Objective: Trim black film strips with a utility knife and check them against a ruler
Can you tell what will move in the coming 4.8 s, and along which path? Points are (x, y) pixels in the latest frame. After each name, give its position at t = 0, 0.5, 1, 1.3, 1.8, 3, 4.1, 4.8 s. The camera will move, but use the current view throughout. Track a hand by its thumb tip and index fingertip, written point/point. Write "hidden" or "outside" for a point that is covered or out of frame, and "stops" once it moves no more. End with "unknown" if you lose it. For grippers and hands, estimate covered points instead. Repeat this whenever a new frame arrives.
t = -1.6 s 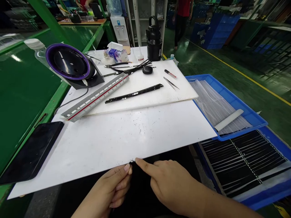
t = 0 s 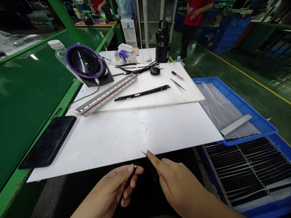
black film strip: (133, 171) (134, 160) (135, 160) (135, 159) (136, 160) (135, 161) (135, 161) (134, 169)
blue utility knife: (145, 154) (139, 158) (138, 158) (138, 158) (139, 158) (139, 159) (139, 159) (141, 157)
left hand: (134, 163)/(139, 171) (135, 159)/(136, 172) (135, 158)/(136, 174) (135, 158)/(135, 174) (137, 159)/(135, 174) (137, 159)/(132, 174) (135, 159)/(130, 178) (137, 165)/(137, 176)
right hand: (162, 174)/(146, 153) (156, 176)/(140, 157) (155, 178)/(139, 158) (155, 178)/(139, 159) (156, 176)/(140, 158) (158, 176)/(142, 156) stops

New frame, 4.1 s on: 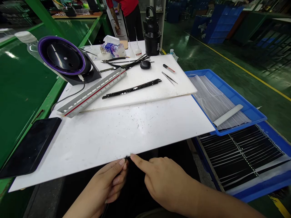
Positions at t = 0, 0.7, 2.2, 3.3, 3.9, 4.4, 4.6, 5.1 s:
black film strip: (126, 159) (125, 167) (126, 158) stops
left hand: (126, 158)/(121, 177) (127, 164)/(129, 174) (127, 158)/(129, 170) (127, 159)/(127, 171) (127, 158)/(125, 171) (126, 159)/(127, 170) stops

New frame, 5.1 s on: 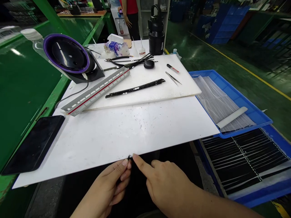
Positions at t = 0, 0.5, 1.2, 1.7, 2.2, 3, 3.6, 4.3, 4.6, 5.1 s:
black film strip: (129, 159) (123, 173) (119, 177) (121, 172) (125, 160) (127, 159) (126, 159) (124, 161) stops
blue utility knife: (131, 157) (136, 156) (159, 167) (132, 156) (129, 158) stops
left hand: (130, 158)/(131, 170) (126, 163)/(131, 173) (125, 162)/(135, 171) (124, 158)/(130, 170) (126, 157)/(126, 174) (125, 157)/(126, 176) (126, 157)/(125, 176) (125, 157)/(122, 175) stops
right hand: (150, 177)/(134, 156) (154, 177)/(138, 153) (159, 174)/(149, 158) (151, 170)/(134, 155) (147, 172)/(131, 156) (148, 171)/(130, 156) (148, 173)/(131, 156) (147, 174)/(132, 156) (145, 176)/(130, 156) (146, 176)/(131, 155)

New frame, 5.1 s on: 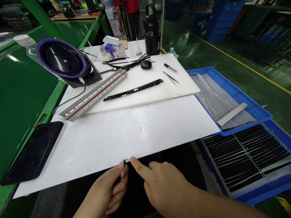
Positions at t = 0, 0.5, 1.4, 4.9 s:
black film strip: (124, 164) (125, 163) (125, 163) (114, 173)
blue utility knife: (129, 160) (128, 160) (128, 160) (164, 164)
left hand: (126, 160)/(126, 178) (124, 160)/(124, 178) (124, 160)/(124, 178) (115, 180)/(116, 173)
right hand: (148, 179)/(132, 159) (148, 177)/(130, 160) (149, 175)/(131, 160) (172, 173)/(163, 153)

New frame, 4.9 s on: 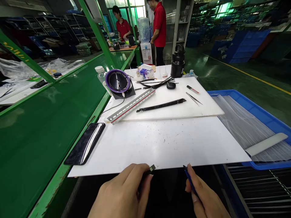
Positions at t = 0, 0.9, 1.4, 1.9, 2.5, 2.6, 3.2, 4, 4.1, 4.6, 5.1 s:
black film strip: (149, 171) (142, 184) (151, 170) (150, 169) (147, 187) (147, 189) (148, 190) (146, 181) (143, 182) (149, 170) (149, 170)
blue utility knife: (189, 179) (162, 171) (158, 173) (166, 178) (180, 168) (184, 163) (198, 134) (161, 170) (160, 171) (155, 171) (162, 177)
left hand: (150, 178)/(150, 172) (150, 169)/(152, 178) (151, 169)/(148, 185) (152, 168)/(150, 181) (152, 171)/(156, 179) (153, 171)/(157, 179) (153, 170)/(162, 179) (149, 167)/(149, 186) (149, 167)/(148, 185) (150, 167)/(147, 185) (149, 166)/(146, 185)
right hand: (195, 192)/(190, 165) (176, 194)/(160, 166) (173, 195)/(157, 169) (171, 204)/(156, 169) (186, 183)/(176, 153) (190, 175)/(182, 147) (200, 144)/(199, 126) (175, 187)/(158, 163) (174, 189)/(157, 165) (171, 190)/(154, 167) (170, 201)/(153, 168)

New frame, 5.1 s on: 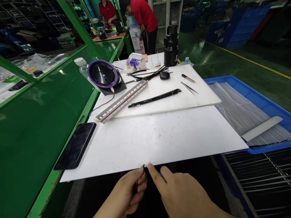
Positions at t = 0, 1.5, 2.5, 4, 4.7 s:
black film strip: (144, 168) (142, 171) (144, 170) (145, 168) (139, 182)
blue utility knife: (158, 174) (156, 176) (162, 169) (160, 169) (174, 146)
left hand: (144, 165)/(142, 184) (141, 169)/(139, 187) (146, 172)/(147, 184) (148, 169)/(147, 181) (141, 170)/(145, 186)
right hand: (167, 196)/(149, 165) (165, 199)/(146, 167) (174, 187)/(157, 165) (174, 186)/(154, 165) (187, 165)/(174, 139)

